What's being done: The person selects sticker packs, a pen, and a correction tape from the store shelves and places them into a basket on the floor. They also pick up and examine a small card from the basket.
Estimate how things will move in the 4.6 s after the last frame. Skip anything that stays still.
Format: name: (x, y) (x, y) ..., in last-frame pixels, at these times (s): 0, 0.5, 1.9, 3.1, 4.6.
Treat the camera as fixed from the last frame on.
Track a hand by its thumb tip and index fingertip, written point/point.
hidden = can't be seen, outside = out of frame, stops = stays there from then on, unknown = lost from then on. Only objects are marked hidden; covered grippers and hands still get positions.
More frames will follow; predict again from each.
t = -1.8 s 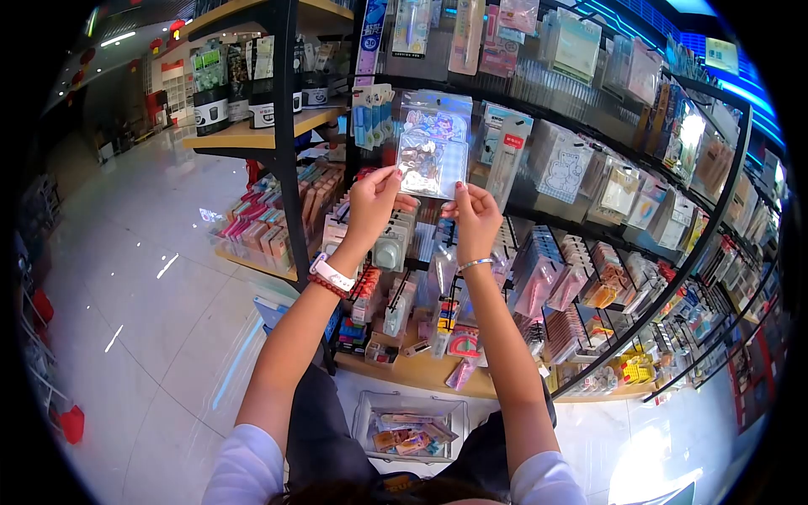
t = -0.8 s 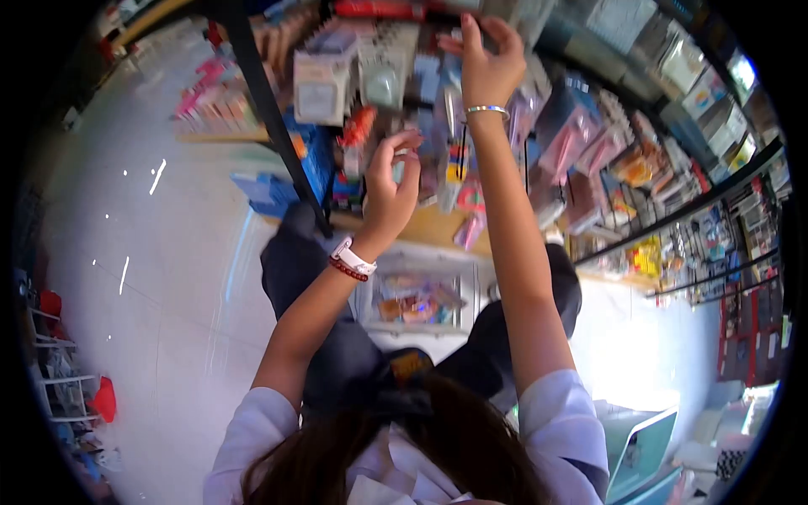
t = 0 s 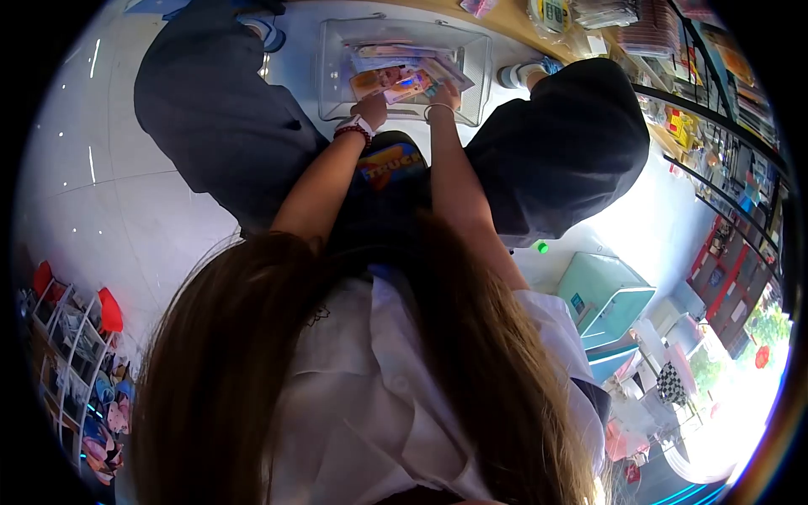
left hand: (379, 100)/(378, 99) (409, 73)/(408, 74) unknown
right hand: (442, 79)/(447, 72) (415, 81)/(417, 84) unknown

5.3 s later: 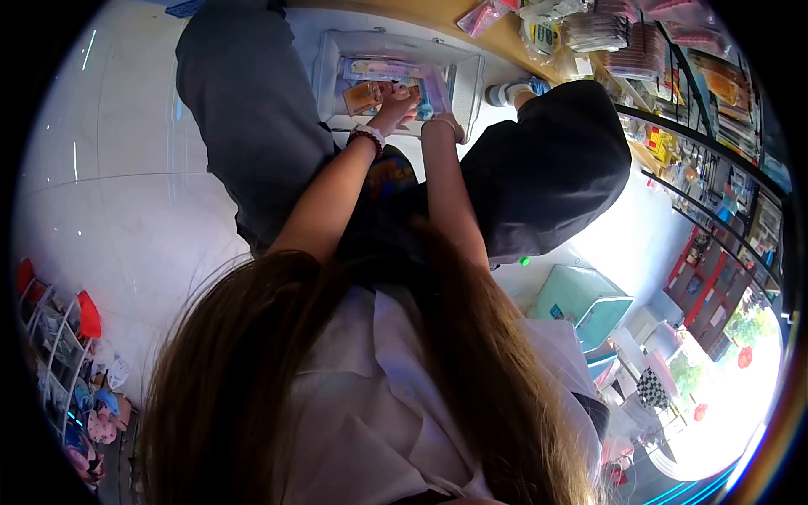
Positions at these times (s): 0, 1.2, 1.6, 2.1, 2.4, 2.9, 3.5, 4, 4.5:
long purple pen pack: (434, 92) (397, 79) (388, 72) (392, 51) hidden hidden hidden hidden hidden
left hand: (419, 93)/(420, 97) (396, 42)/(397, 45) (394, 42)/(392, 46) (385, 4)/(387, 15) unknown
right hand: (442, 109)/(444, 101) (397, 96)/(399, 86) (388, 92)/(389, 83) (391, 97)/(396, 101) outside unknown

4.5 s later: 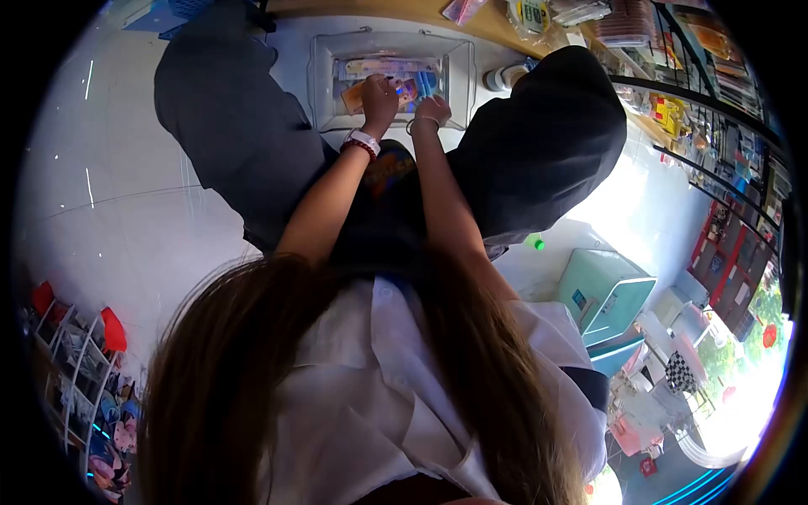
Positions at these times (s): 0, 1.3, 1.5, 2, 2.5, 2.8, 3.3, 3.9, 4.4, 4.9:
small blue and white carded pack: (425, 83) (421, 79) (423, 82) (400, 41) (384, 8) outside hidden hidden hidden hidden
left hand: (389, 78)/(386, 67) (388, 97)/(386, 98) (395, 92)/(394, 94) (394, 53)/(398, 50) (383, 28)/(381, 23) (369, 11)/outside unknown
right hand: (429, 91)/(431, 87) (414, 88)/(420, 85) (409, 92)/(419, 94) (414, 64)/(416, 64) (404, 36)/(396, 36) (393, 19)/(392, 13) unknown

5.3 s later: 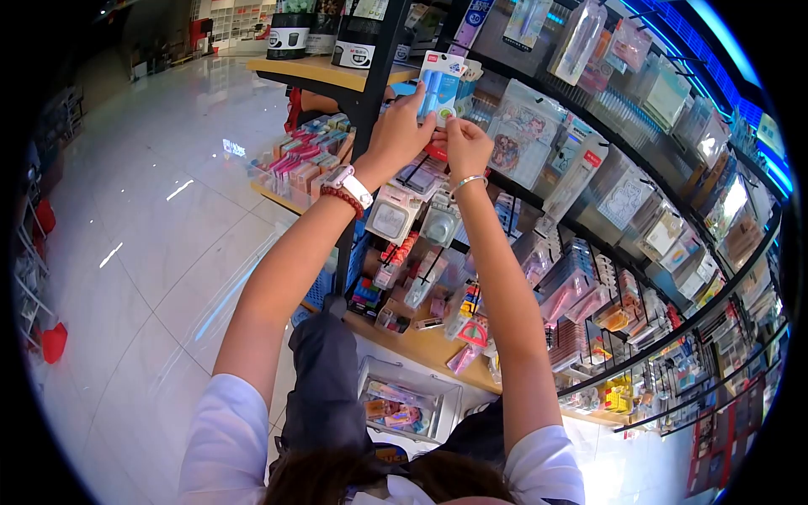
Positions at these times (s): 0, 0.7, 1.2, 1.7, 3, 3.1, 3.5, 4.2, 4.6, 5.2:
orange bear correction tape pack: (376, 409) (376, 409) (376, 409) (376, 409) (388, 407) (395, 406) (430, 404) (567, 372) (625, 344) (633, 341)
left hand: (433, 110)/(421, 80) (431, 276)/(427, 246) (400, 415)/(399, 408) (392, 427)/(388, 427) (387, 396)/(383, 397) (391, 388)/(388, 386) (433, 405)/(426, 395) (563, 384)/(564, 355) (609, 357)/(614, 342) (609, 357)/(614, 340)
right hand: (454, 112)/(444, 120) (479, 245)/(486, 235) (403, 417)/(411, 413) (394, 420)/(397, 415) (390, 403)/(390, 400) (399, 402)/(399, 402) (442, 407)/(438, 405) (558, 389)/(553, 387) (611, 360)/(607, 354) (621, 351)/(618, 347)

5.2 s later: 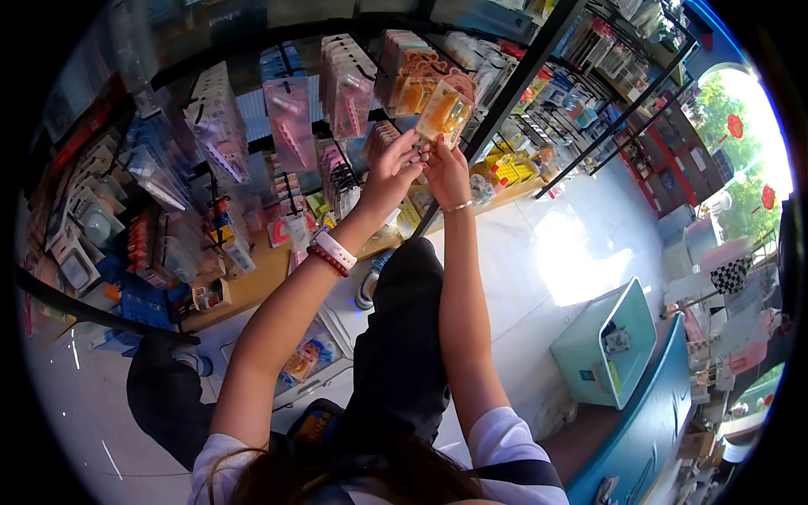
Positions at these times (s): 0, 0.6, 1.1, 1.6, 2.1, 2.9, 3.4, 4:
orange bear correction tape pack: (446, 110) (440, 106) (433, 110) (403, 110) stops
second orange bear correction tape pack: (302, 361) (302, 361) (302, 361) (302, 361) (302, 361) (302, 361) (297, 351) (309, 336)
left hand: (418, 160)/(413, 128) (377, 242)/(366, 200) (309, 324)/(303, 295) (282, 339)/(282, 329) (283, 384)/(280, 383) (285, 391)/(286, 391) (279, 388)/(280, 386) (305, 333)/(300, 325)
right hand: (445, 134)/(434, 131) (439, 135)/(433, 131) (438, 135)/(432, 134) (424, 141)/(420, 143) (286, 339)/(289, 336) (297, 373)/(294, 366) (299, 336)/(296, 339) (323, 330)/(326, 328)

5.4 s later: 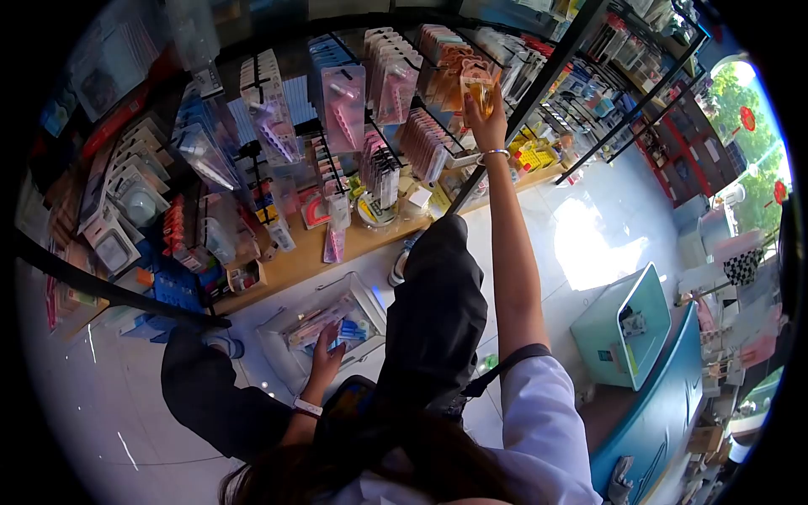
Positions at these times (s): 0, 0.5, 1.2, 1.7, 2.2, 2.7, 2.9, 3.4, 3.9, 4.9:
long blue pen pack: hidden (370, 303) (370, 303) (364, 300) (354, 303) (341, 306) (338, 315) (309, 314) (311, 309) hidden
left hand: (344, 341)/(335, 319) (467, 423)/(472, 390) outside (355, 479)/(371, 463) (318, 348)/(320, 336) (303, 332)/(294, 333) (304, 334)/(304, 333) stops
right hand: (467, 97)/(498, 81) (349, 267)/(350, 239) (346, 382)/(335, 372) (358, 326)/(363, 320) (354, 330)/(360, 325) (331, 331)/(331, 333) (328, 336)/(321, 336) (322, 333)/(319, 328) (316, 334)/(310, 335) unknown

